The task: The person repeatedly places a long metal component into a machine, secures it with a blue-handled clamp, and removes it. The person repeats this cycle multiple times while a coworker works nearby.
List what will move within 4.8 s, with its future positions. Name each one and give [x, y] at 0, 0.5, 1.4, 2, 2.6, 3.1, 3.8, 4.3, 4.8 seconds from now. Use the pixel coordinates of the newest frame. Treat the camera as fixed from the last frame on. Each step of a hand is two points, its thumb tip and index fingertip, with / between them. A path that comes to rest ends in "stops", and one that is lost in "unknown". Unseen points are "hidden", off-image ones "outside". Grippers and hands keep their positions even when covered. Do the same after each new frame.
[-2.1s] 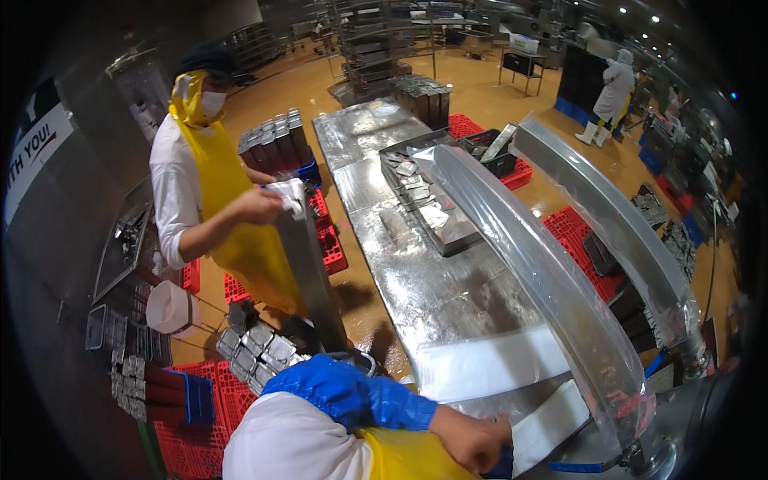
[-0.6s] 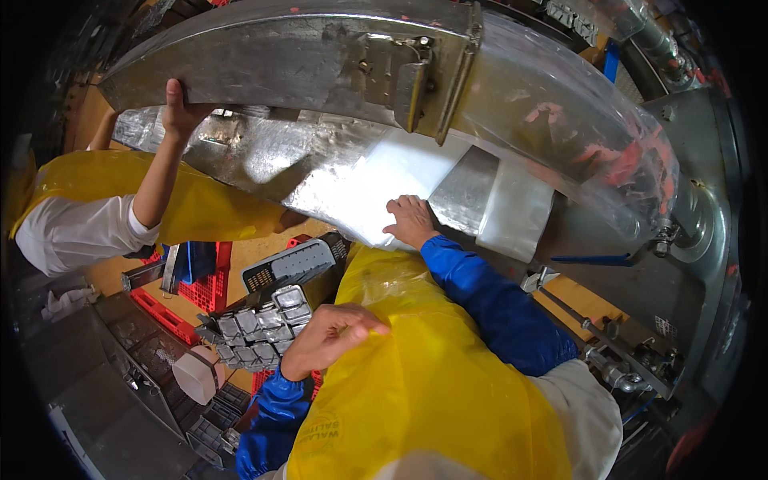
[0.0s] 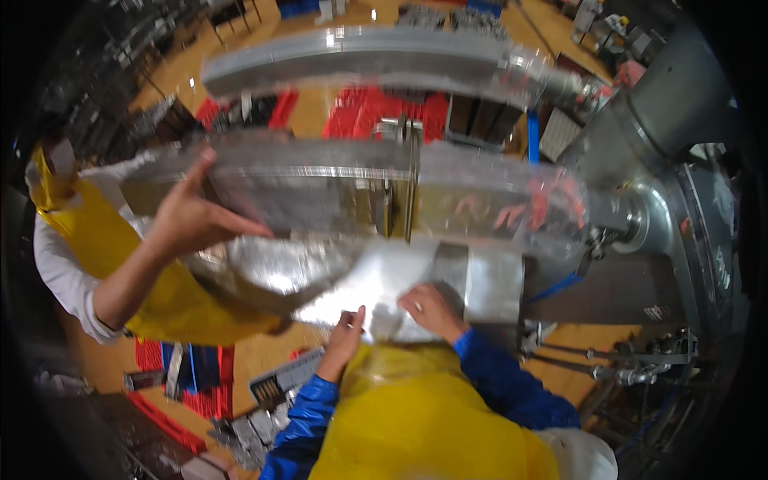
blue valve lever handle: [554, 288] [554, 288] [549, 288] [554, 290] [554, 289] [558, 290] [532, 290] [516, 292] [581, 289]
clear plastic liner bag: [384, 286] [414, 274] [475, 297] [479, 294] [488, 293] [493, 300] [452, 300] [390, 305] [388, 312]
left hand: [360, 312]/[358, 321] [397, 272]/[391, 276] [476, 280]/[441, 231] [477, 276]/[443, 227] [485, 283]/[462, 236] [488, 289]/[474, 237] [443, 280]/[414, 232] [394, 292]/[358, 254] [396, 296]/[380, 267]
right hand: [404, 305]/[403, 303] [566, 286]/[559, 276] [545, 270]/[544, 259] [548, 269]/[549, 259] [544, 272]/[547, 260] [550, 271]/[550, 261] [559, 266]/[544, 261] [572, 256]/[557, 254] [569, 257]/[570, 251]

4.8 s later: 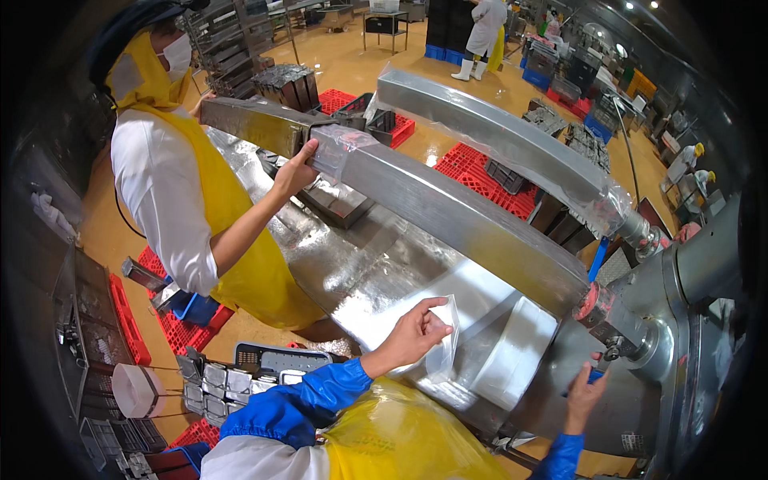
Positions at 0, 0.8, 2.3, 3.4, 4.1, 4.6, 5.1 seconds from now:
blue valve lever handle: [590, 377] [572, 378] stops
clear plastic liner bag: [442, 338] [442, 342] [329, 244] [414, 220] [413, 208] [425, 217] [434, 213]
left hand: [449, 331]/[445, 304] [466, 344]/[470, 334] [288, 187]/[296, 194] [437, 243]/[465, 188] [470, 240]/[498, 215] [534, 276]/[560, 257] [520, 276]/[555, 243]
right hand: [587, 357]/[588, 354] [597, 360]/[584, 351] [347, 182]/[346, 190] [504, 256]/[495, 257] [439, 374]/[449, 353] [435, 369]/[442, 355] [437, 366]/[444, 352]

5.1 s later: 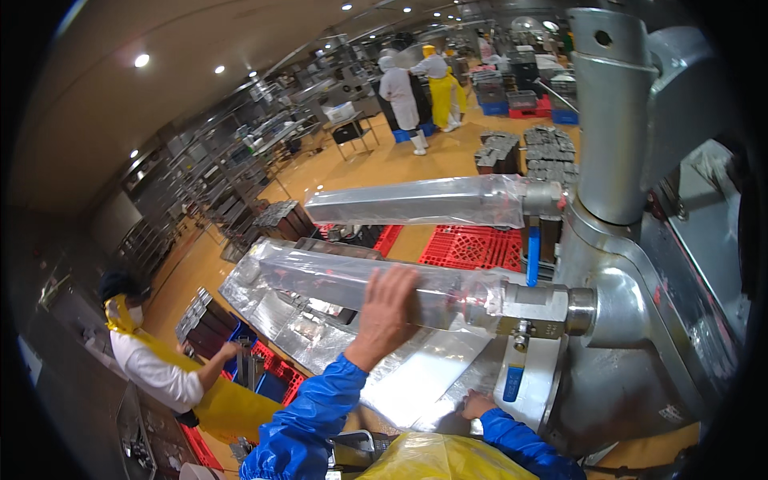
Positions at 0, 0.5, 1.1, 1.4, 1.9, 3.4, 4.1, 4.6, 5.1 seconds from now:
blue valve lever handle: [512, 383] [512, 383] [512, 383] [512, 383] [512, 383] [512, 383] [512, 383] [511, 381] [482, 373]
clear plastic liner bag: [384, 288] [410, 296] [497, 301] stops
clear plastic liner bag: hidden hidden [431, 377] [431, 377] [431, 377] [455, 360] [439, 394] [442, 376] [471, 376]
left hand: [417, 310]/[413, 273] [406, 298]/[407, 276] [417, 440]/[424, 431] [377, 413]/[380, 406] [393, 415]/[396, 409] [431, 396]/[431, 388] [406, 377]/[400, 378] [426, 374]/[419, 346] [456, 374]/[452, 342]
right hand: [456, 416]/[464, 401] [456, 419]/[466, 405] [435, 409]/[442, 407] [418, 416]/[422, 413] [424, 414]/[425, 408] [455, 392]/[457, 388] [446, 409]/[450, 406] [543, 386]/[544, 374] [509, 365]/[510, 366]

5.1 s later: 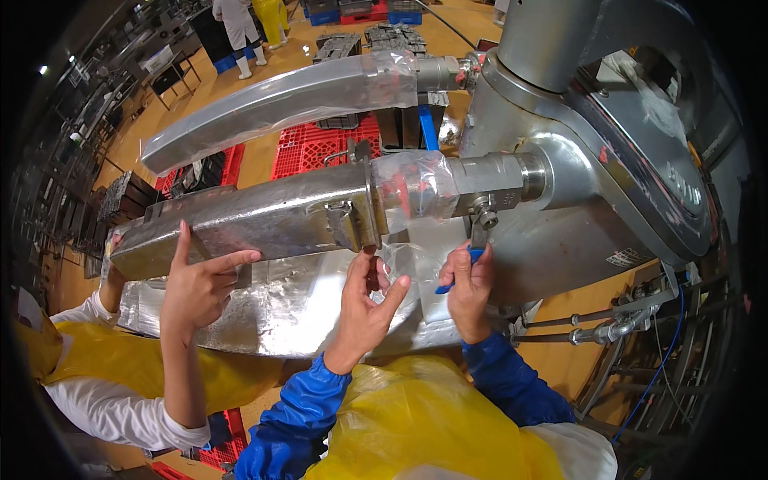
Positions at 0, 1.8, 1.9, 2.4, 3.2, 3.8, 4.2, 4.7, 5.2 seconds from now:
clear plastic liner bag: [402, 278] [352, 292] [355, 292] [391, 291] [270, 308] [163, 263] [167, 242] [199, 238] [214, 223]
left hand: [407, 282]/[382, 249] [346, 305]/[334, 285] [350, 303]/[337, 283] [391, 314]/[380, 296] [256, 328]/[261, 328] [119, 258]/[124, 259] [170, 249]/[170, 248] [248, 229]/[246, 230] [333, 217]/[330, 220]
right hand: [460, 251]/[458, 252] [478, 244]/[475, 236] [480, 240]/[474, 233] [417, 315]/[415, 313] [267, 278]/[267, 281] [155, 232]/[153, 235] [201, 214]/[196, 221] [341, 230]/[329, 239] [441, 314]/[435, 323]

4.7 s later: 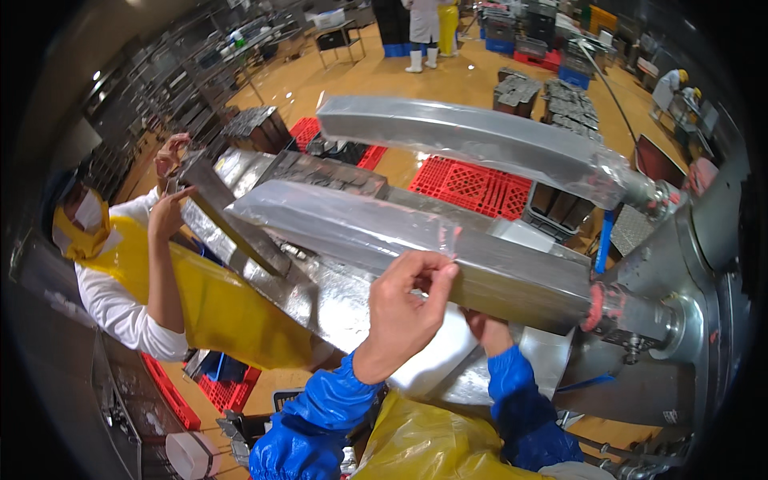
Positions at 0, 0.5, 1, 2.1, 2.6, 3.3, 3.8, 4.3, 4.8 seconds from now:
clear plastic liner bag: [354, 226] [407, 237] [465, 264] [452, 255] [458, 265] stops
clear plastic liner bag: hidden hidden hidden hidden [464, 343] [464, 343] [479, 345] [506, 357] [494, 357]
left hand: [451, 269]/[447, 268] [536, 301]/[529, 300] [571, 369]/[592, 332] [536, 312]/[570, 276] [466, 431]/[466, 423] [398, 452]/[393, 445] [452, 350]/[448, 355] [484, 367]/[473, 358] [466, 378]/[468, 372]
right hand: [491, 285]/[477, 288] [522, 395]/[512, 400] [511, 389]/[509, 388] [512, 407]/[516, 407] [469, 387]/[476, 388] [432, 363]/[436, 363] [478, 374]/[483, 366] [508, 379]/[510, 376] [503, 383]/[509, 373]

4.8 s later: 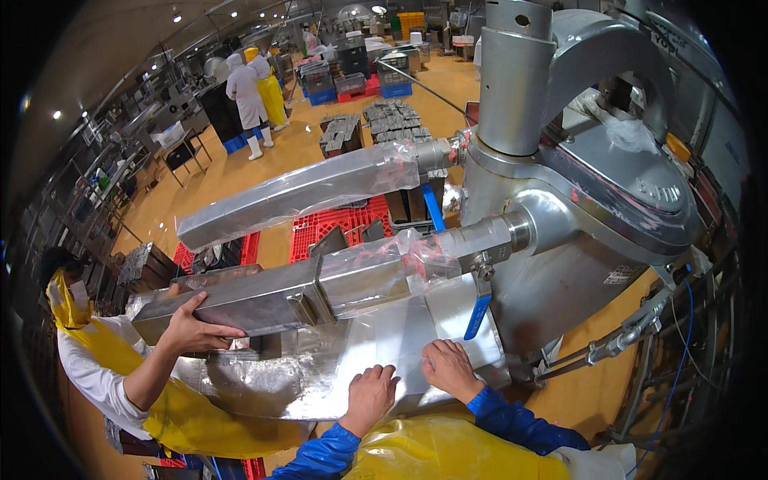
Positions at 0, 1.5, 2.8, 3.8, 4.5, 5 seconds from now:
blue valve lever handle: [478, 316] [474, 316] [409, 329] [481, 317] stops
clear plastic liner bag: [390, 348] [415, 337] [360, 357] [379, 350] [382, 353] [235, 357]
left hand: [391, 379]/[390, 373] [424, 327]/[406, 315] [360, 357]/[349, 344] [403, 363]/[392, 349] [394, 379]/[393, 377] [212, 355]/[218, 357]
right hand: [428, 365]/[427, 355] [472, 306]/[470, 299] [480, 286]/[462, 286] [502, 286]/[480, 289] [415, 346]/[418, 345] [252, 344]/[259, 347]

